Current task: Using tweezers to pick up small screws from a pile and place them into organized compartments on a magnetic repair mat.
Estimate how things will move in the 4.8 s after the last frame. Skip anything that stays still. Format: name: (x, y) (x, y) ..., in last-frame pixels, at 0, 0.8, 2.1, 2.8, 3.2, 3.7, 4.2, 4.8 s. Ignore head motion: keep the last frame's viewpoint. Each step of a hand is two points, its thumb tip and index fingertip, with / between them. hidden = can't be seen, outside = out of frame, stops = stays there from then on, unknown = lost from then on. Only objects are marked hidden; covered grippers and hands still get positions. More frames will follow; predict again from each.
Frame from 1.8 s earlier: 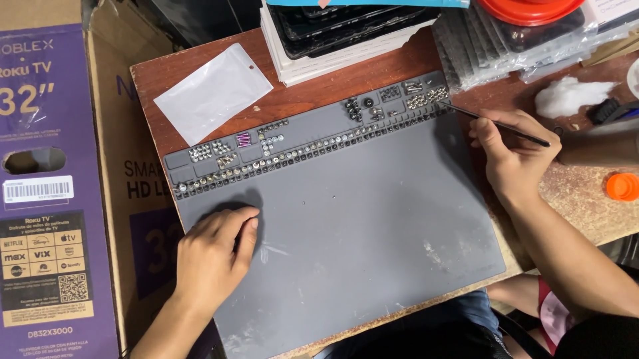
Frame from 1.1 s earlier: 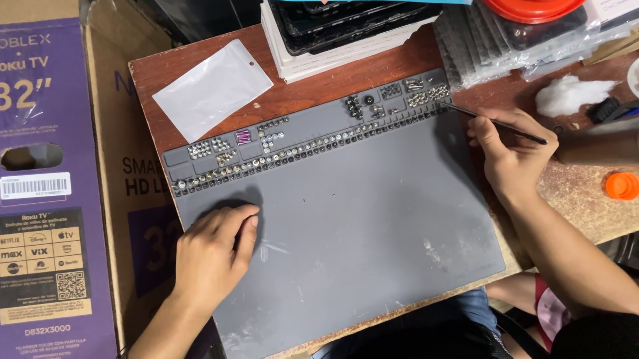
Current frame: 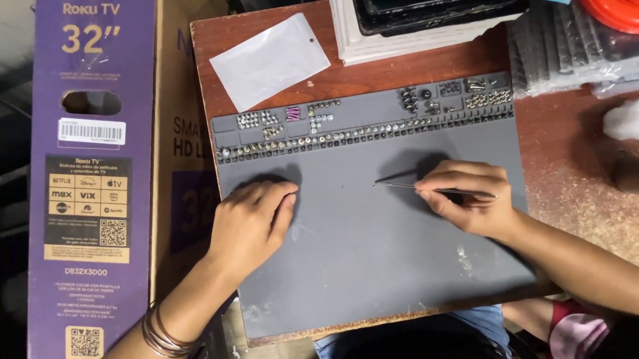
metal tweezers: (435, 188) (438, 188) (509, 123) (435, 220) (434, 209) (354, 145) (337, 136) (392, 183)
tiny silver screw: (374, 184) (376, 182) (445, 103) (371, 197) (370, 189) (331, 157) (294, 126) hidden
right hand: (418, 187)/(416, 189) (422, 187)/(418, 188) (494, 117)/(494, 115) (421, 215)/(415, 213) (422, 209)/(415, 204) (332, 142)/(328, 142) (324, 134)/(319, 135) (373, 182)/(368, 184)

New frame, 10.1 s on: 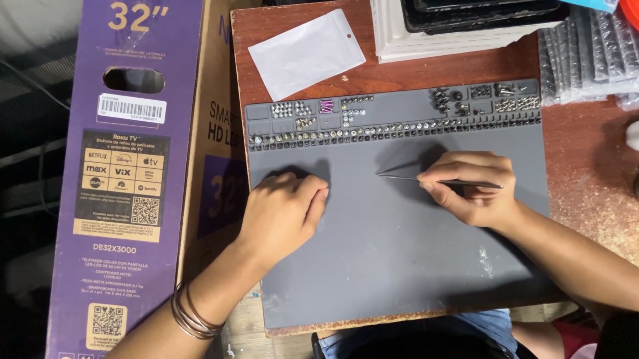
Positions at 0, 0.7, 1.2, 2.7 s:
metal tweezers: (439, 181) (438, 180) (437, 179) (380, 133)
tiny dark screw: (377, 174) (376, 173) (378, 173) (329, 121)
right hand: (421, 180)/(418, 181) (422, 178)/(416, 182) (421, 177)/(417, 182) (367, 130)/(361, 131)

